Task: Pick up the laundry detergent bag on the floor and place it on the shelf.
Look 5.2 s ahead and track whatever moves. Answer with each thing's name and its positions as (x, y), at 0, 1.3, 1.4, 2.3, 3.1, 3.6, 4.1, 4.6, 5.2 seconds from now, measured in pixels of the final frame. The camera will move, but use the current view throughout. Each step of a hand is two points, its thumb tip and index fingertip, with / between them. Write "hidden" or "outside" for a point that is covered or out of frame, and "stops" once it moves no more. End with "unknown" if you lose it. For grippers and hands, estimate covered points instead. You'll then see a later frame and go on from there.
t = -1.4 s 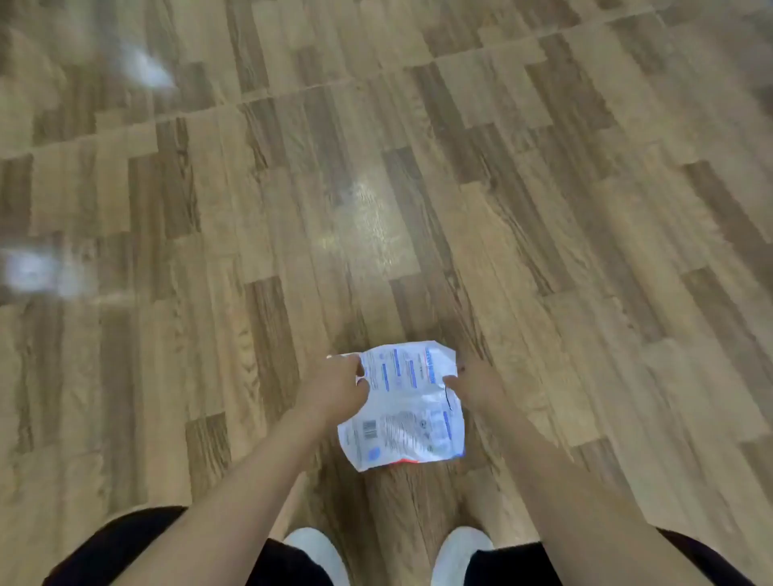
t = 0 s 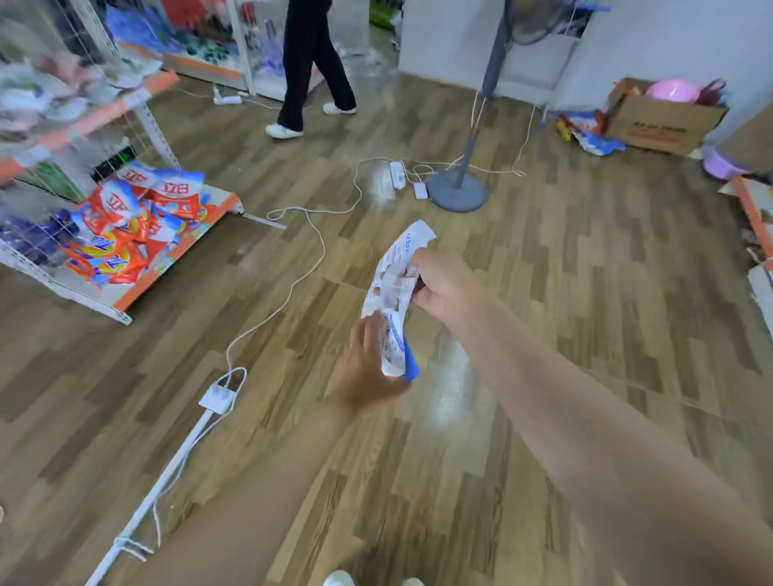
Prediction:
red, white and blue Liby detergent bag: (396, 296) (145, 79) (148, 59) (123, 89) (46, 71) outside outside outside outside
left hand: (411, 368)/(388, 323) (86, 74)/(91, 84) (105, 67)/(110, 77) (111, 97)/(107, 105) (23, 85)/(16, 79) outside outside outside outside
right hand: (419, 278)/(407, 257) (166, 43)/(167, 46) (161, 28)/(162, 28) (133, 65)/(133, 71) (80, 60)/(77, 61) outside outside outside outside

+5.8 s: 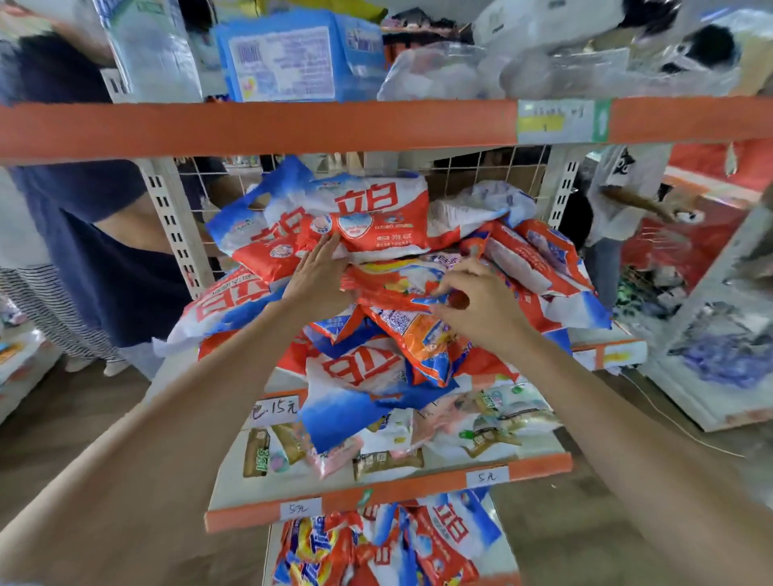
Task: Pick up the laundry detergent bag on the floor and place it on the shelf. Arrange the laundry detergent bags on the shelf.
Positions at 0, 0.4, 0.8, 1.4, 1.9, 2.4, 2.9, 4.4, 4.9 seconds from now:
orange Tide detergent bag: (396, 280) (388, 290) (389, 328) (356, 396) (420, 508) outside outside (330, 543) (335, 476)
orange Tide detergent bag: (420, 338) (420, 338) (464, 336) (448, 348) (534, 486) outside outside hidden hidden
left hand: (358, 287)/(356, 253) (357, 313)/(354, 308) (377, 316)/(367, 315) (346, 354)/(326, 346) (439, 494)/(413, 440) outside/(387, 559) (369, 584)/(349, 568) (315, 548)/(318, 543) (326, 548)/(321, 546)
right hand: (432, 301)/(436, 293) (413, 287)/(460, 265) (467, 323)/(483, 339) (459, 343)/(476, 340) (524, 472)/(519, 458) (478, 581)/(480, 572) (417, 585)/(421, 582) (345, 554)/(343, 549) (355, 487)/(359, 484)

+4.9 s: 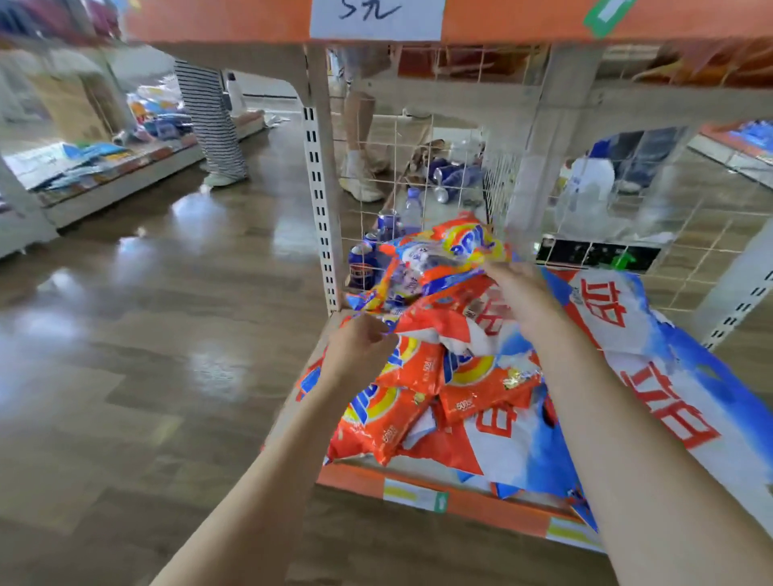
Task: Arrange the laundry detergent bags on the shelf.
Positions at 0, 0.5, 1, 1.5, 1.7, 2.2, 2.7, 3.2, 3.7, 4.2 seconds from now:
red, white and blue Liby detergent bag: (465, 314) (468, 316) (548, 325) (495, 343) (444, 301) (430, 306) (493, 369) hidden hidden hidden
red, white and blue Liby detergent bag: (598, 308) (598, 308) (598, 308) (598, 308) (582, 311) (580, 306) (644, 349) hidden hidden hidden
left hand: (399, 335)/(388, 335) (445, 357)/(441, 331) (491, 331)/(469, 319) (468, 349)/(465, 345) (426, 314)/(424, 317) (412, 315)/(405, 309) (466, 338)/(455, 380) unknown
right hand: (477, 261)/(483, 269) (495, 319)/(506, 320) (613, 273)/(634, 246) (584, 314)/(586, 300) (587, 334)/(591, 337) (551, 320)/(561, 339) (649, 382)/(648, 393) unknown

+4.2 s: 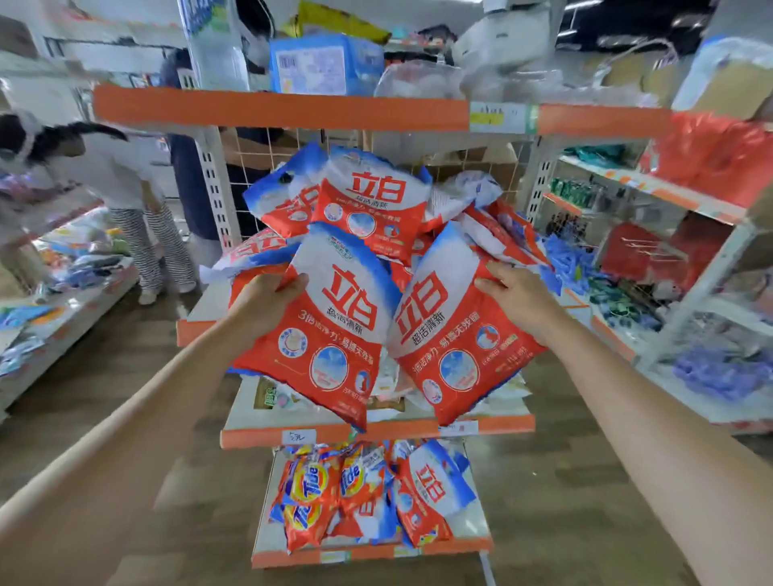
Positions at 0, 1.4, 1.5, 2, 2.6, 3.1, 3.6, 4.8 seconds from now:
red, white and blue Liby detergent bag: (329, 324) (429, 220) stops
red, white and blue Liby detergent bag: (453, 326) (431, 172) (451, 174) (443, 177) stops
orange Tide detergent bag: (245, 285) (245, 285) (245, 285) (245, 285) (245, 285) (253, 294) (239, 269) (271, 280)
left hand: (303, 275)/(305, 288) (340, 227)/(344, 244) (344, 249)/(343, 262) (345, 302)/(341, 299) (275, 303)/(262, 299) (239, 303)/(226, 316) (201, 260)/(200, 271) (230, 260)/(278, 281)
right hand: (477, 280)/(475, 275) (429, 171)/(437, 181) (416, 181)/(417, 190) (410, 271)/(409, 272) (361, 302)/(356, 300) (293, 261)/(289, 244) (291, 230)/(295, 233) (290, 274)/(288, 273)

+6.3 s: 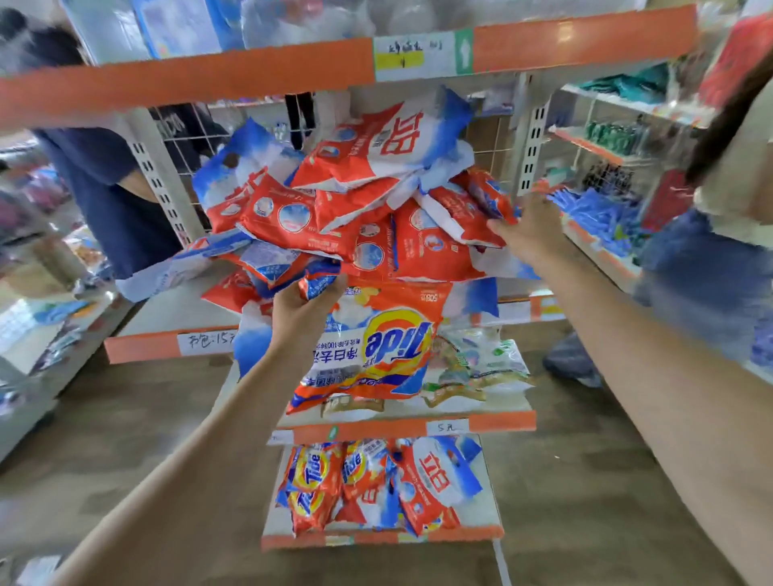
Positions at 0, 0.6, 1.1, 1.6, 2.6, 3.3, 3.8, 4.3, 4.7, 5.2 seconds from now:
orange Tide detergent bag: (368, 344) (408, 327) (487, 408) (424, 475) (351, 532) (343, 473) (342, 471) (342, 471) (342, 471) hidden
orange Tide detergent bag: (489, 196) (492, 188) (526, 288) (474, 380) (370, 480) (386, 471) stops
red, white and blue Liby detergent bag: (432, 481) (432, 481) (432, 481) (435, 474) (441, 461) (435, 479) (439, 474) (429, 472) (401, 472) (347, 468)
left hand: (344, 274)/(340, 284) (394, 248)/(388, 252) (531, 328)/(521, 311) (456, 377)/(443, 386) (352, 494)/(343, 497) (360, 501)/(357, 505) (380, 499)/(380, 496) (390, 498)/(386, 494) (378, 496)/(381, 493) (335, 494)/(333, 491)
right hand: (488, 218)/(510, 209) (499, 204)/(504, 196) (502, 300)/(501, 290) (509, 328)/(517, 313) (409, 476)/(416, 480) (419, 503)/(420, 502) (432, 499)/(439, 509) (425, 481)/(424, 481) (412, 478)/(412, 474) (389, 513)/(396, 515)

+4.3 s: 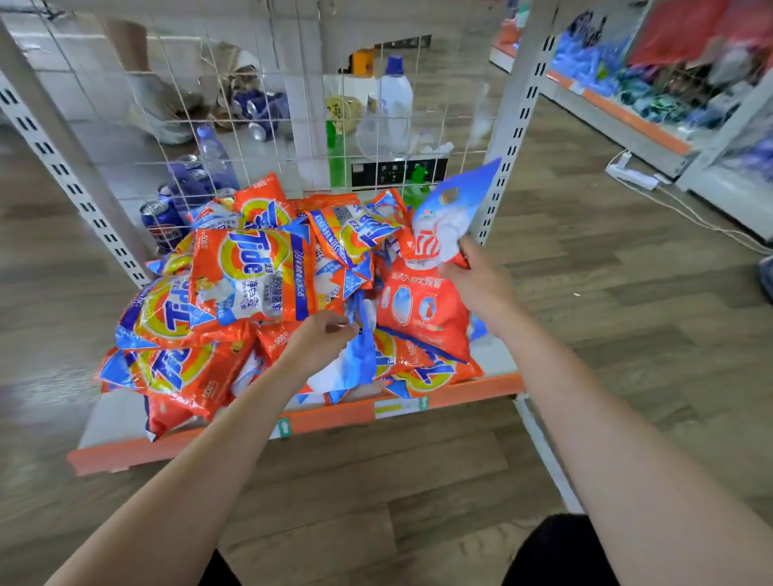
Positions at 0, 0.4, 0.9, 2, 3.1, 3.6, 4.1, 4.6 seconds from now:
red, white and blue Liby detergent bag: (435, 272) (383, 256) (251, 268) hidden hidden hidden hidden hidden
red, white and blue Liby detergent bag: (338, 360) (338, 360) (316, 368) hidden hidden hidden hidden hidden
left hand: (360, 322)/(349, 323) (339, 288)/(344, 292) (228, 313)/(220, 305) unknown
right hand: (441, 266)/(440, 265) (426, 228)/(426, 218) (355, 363)/(368, 366) unknown

